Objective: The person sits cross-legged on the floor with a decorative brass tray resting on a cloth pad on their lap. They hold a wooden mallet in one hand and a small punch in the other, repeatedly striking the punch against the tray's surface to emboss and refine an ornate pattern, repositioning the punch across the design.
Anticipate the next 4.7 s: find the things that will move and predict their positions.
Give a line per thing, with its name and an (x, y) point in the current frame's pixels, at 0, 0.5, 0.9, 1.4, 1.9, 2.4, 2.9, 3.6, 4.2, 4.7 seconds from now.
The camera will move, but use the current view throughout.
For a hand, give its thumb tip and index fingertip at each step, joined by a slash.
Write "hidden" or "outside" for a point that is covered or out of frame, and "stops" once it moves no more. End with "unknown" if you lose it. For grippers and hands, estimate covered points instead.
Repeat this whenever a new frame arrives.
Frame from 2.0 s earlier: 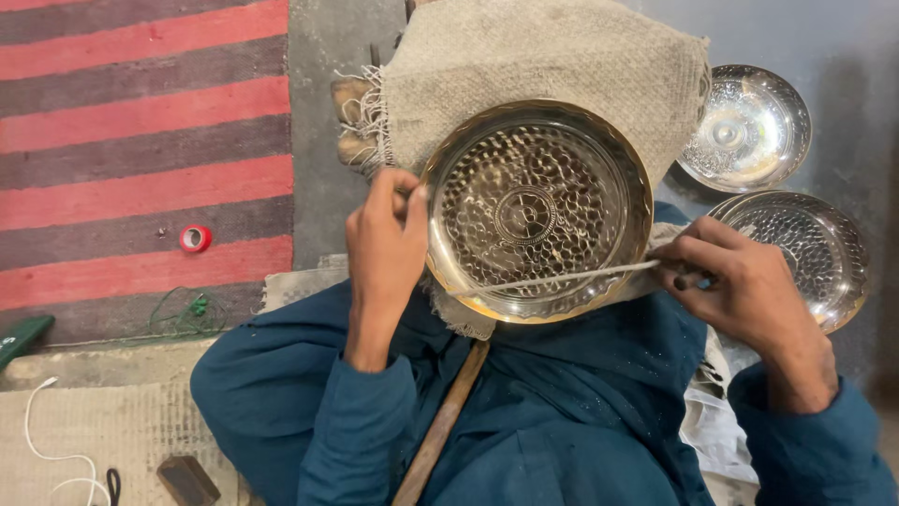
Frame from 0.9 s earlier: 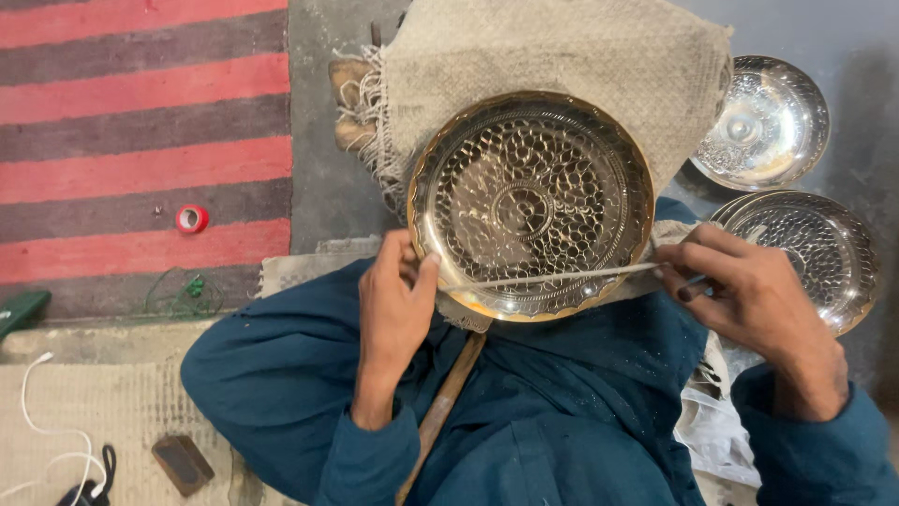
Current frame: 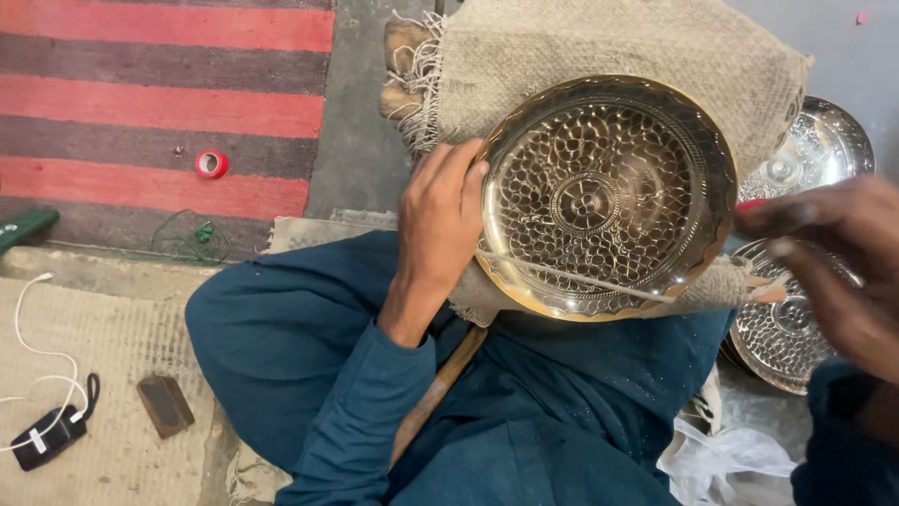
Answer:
wooden stick mallet: (434, 395) (419, 406) (394, 419) (374, 330) (412, 283) (416, 261) (400, 261) (384, 241) (386, 229) (397, 241)
small metal punch with red band: (773, 214) (588, 180) (531, 183) (514, 201) (510, 195) (510, 194) (504, 190) (506, 186) (506, 182) (509, 179)
left hand: (479, 166)/(477, 141) (420, 415)/(405, 399) (390, 427)/(379, 419) (416, 364)/(393, 329) (429, 309)/(404, 265) (415, 291)/(399, 217) (404, 292)/(383, 223) (407, 273)/(375, 198) (404, 264)/(377, 194) (403, 261)/(383, 194)
right hand: (778, 239)/(769, 223) (588, 201)/(587, 186) (539, 200)/(533, 185) (517, 225)/(510, 215) (522, 218)/(507, 199) (521, 214)/(504, 204) (516, 211)/(500, 198) (520, 210)/(510, 194) stops

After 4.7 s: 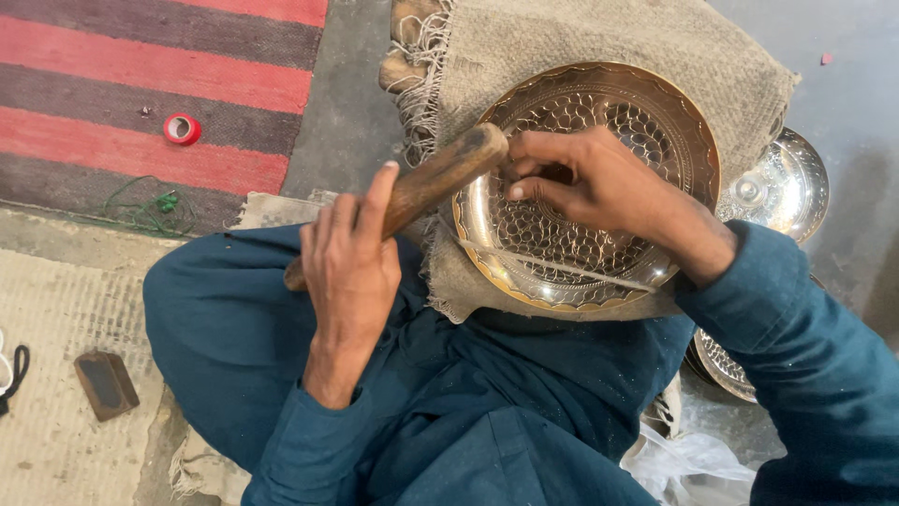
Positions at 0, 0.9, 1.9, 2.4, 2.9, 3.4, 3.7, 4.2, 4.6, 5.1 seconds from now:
engraved brass tray with gold rim: (586, 186) (586, 186) (586, 186) (586, 186) (582, 190) (573, 195) (583, 192) (581, 190) (578, 202) (578, 202)
wooden stick mallet: (396, 208) (374, 191) (357, 358) (378, 442) (385, 424) stops
small metal punch with red band: (508, 163) (508, 167) (540, 179) (736, 167) (671, 313) (665, 316) (668, 324) (679, 307) (710, 241) (701, 180)
thin beige cord: (555, 264) (555, 264) (555, 264) (555, 264) (554, 269) (551, 282) (548, 284) (558, 279) (573, 249) (565, 183)
left hand: (392, 238)/(380, 161) (391, 236)/(379, 156) (360, 388)/(357, 330) (355, 439)/(363, 403) (450, 231)/(435, 214) (453, 191)/(448, 170) (472, 140)/(474, 111) (455, 204)/(450, 169) (454, 210)/(451, 211) (455, 155)/(448, 165)
right hand: (518, 194)/(512, 182) (512, 196)/(501, 168) (533, 222)/(555, 174) (715, 140)/(735, 184) (645, 320)/(649, 274) (662, 322)/(653, 284) (647, 329)/(648, 300) (671, 306)/(671, 279) (677, 252)/(707, 252) (686, 180)/(696, 191)

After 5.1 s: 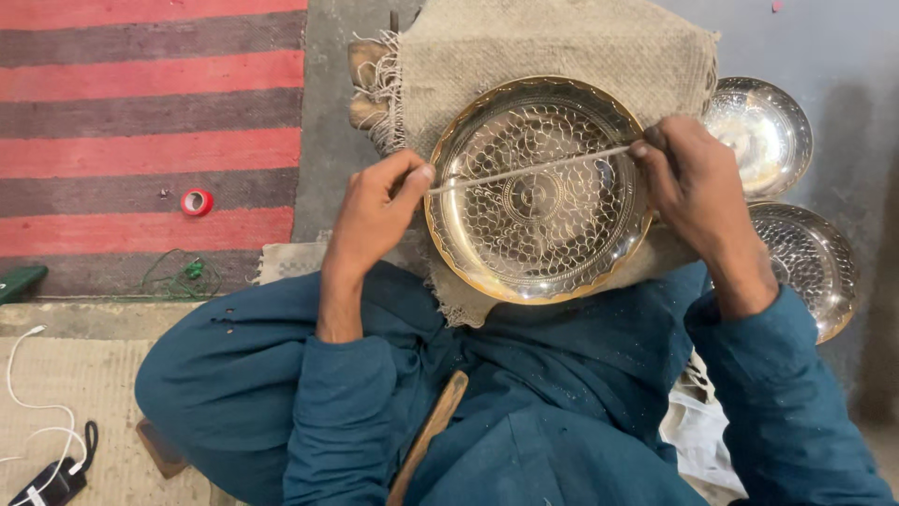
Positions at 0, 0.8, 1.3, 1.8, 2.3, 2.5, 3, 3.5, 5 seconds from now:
wooden stick mallet: (426, 440) (426, 440) (407, 429) (384, 310) (400, 260) (404, 236) (411, 183) (386, 218) (395, 215)
small metal punch with red band: (656, 141) (723, 195) (533, 240) (505, 228) (507, 221) stops
thin beige cord: (531, 170) (543, 155) stops
left hand: (427, 166)/(424, 177) (403, 293)/(403, 293) (413, 438)/(405, 392) (398, 352)/(390, 304) (394, 297)/(390, 235) (380, 275)/(388, 205) (382, 242)/(389, 157) (375, 243)/(399, 165) (375, 235)/(401, 166)
right hand: (642, 143)/(655, 151) (715, 218)/(715, 208) (529, 241)/(533, 211) (502, 242)/(500, 219) (504, 235)/(504, 207) stops

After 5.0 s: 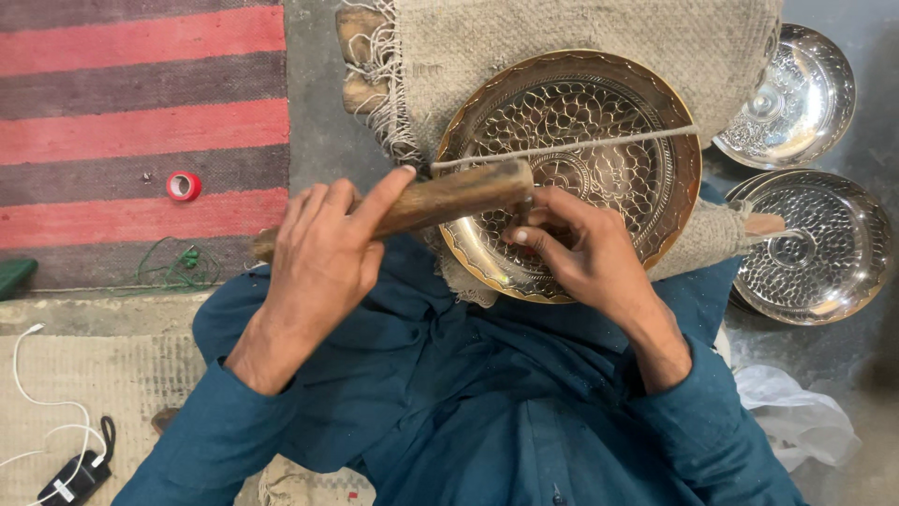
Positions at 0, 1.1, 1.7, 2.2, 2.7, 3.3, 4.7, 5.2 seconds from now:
wooden stick mallet: (396, 212) (376, 228) (390, 280) (396, 241) (398, 243) (389, 261) (398, 237) (375, 287)
small metal punch with red band: (523, 216) (512, 214) (504, 225) (505, 227) (505, 225) (506, 228) (506, 224) (509, 232)
left hand: (375, 239)/(401, 165) (356, 258)/(381, 183) (397, 326)/(378, 256) (388, 297)/(371, 218) (386, 295)/(381, 217) (384, 295)/(376, 215) (380, 282)/(373, 198) (388, 328)/(361, 266)
right hand: (520, 234)/(516, 200) (516, 230)/(508, 204) (518, 243)/(504, 215) (515, 241)/(500, 211) (511, 244)/(500, 218) (522, 242)/(497, 209) (508, 246)/(502, 221) (518, 250)/(496, 233)

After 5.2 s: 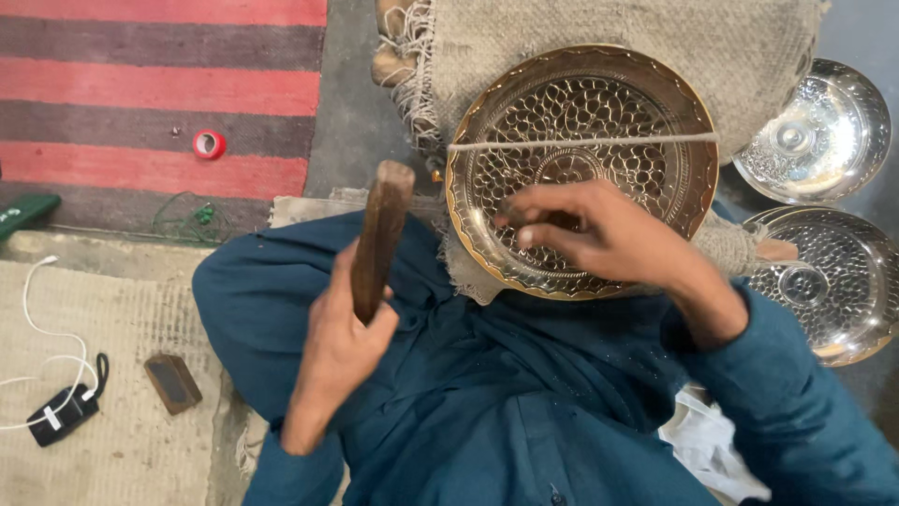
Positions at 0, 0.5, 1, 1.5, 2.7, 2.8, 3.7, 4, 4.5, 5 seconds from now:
wooden stick mallet: (375, 260) (412, 297) (418, 278) (420, 273) (408, 263) (406, 265) (392, 273) (395, 277) (429, 276) (424, 263)
left hand: (382, 302)/(365, 237) (426, 336)/(401, 272) (415, 315)/(402, 244) (412, 310)/(400, 242) (409, 300)/(388, 233) (403, 299)/(396, 232) (408, 308)/(378, 243) (417, 313)/(391, 252) (422, 312)/(408, 245) (419, 302)/(412, 229)
right hand: (520, 240)/(501, 221) (521, 252)/(496, 223) (517, 257)/(499, 231) (522, 256)/(500, 227) (525, 256)/(497, 231) (525, 258)/(499, 233) (516, 258)/(496, 229) (530, 252)/(517, 224) stops

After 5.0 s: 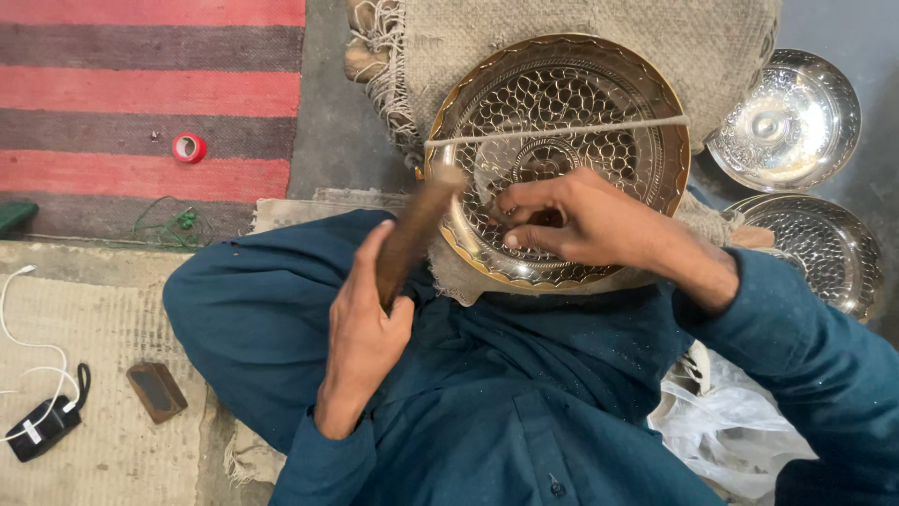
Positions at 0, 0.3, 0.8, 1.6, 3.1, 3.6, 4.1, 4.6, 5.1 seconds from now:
wooden stick mallet: (402, 256) (404, 260) (409, 255) (399, 244) (364, 337) (407, 408) (407, 408) (407, 408) (369, 394)
small metal punch with red band: (500, 221) (502, 220) (504, 221) (502, 219) (577, 195) (695, 125) (714, 133) (762, 165) (521, 198)
left hand: (400, 297)/(389, 223) (396, 294)/(391, 225) (398, 287)/(380, 218) (390, 284)/(385, 212) (369, 374)/(357, 309) (403, 348)/(401, 326) (450, 220)/(440, 213) (399, 320)/(397, 311) (367, 402)/(375, 377)
right hand: (509, 244)/(494, 220) (514, 244)/(497, 222) (512, 245)/(495, 217) (511, 247)/(491, 219) (562, 222)/(560, 210) (665, 111)/(666, 111) (694, 147)/(684, 132) (767, 178)/(759, 165) (517, 224)/(515, 197)

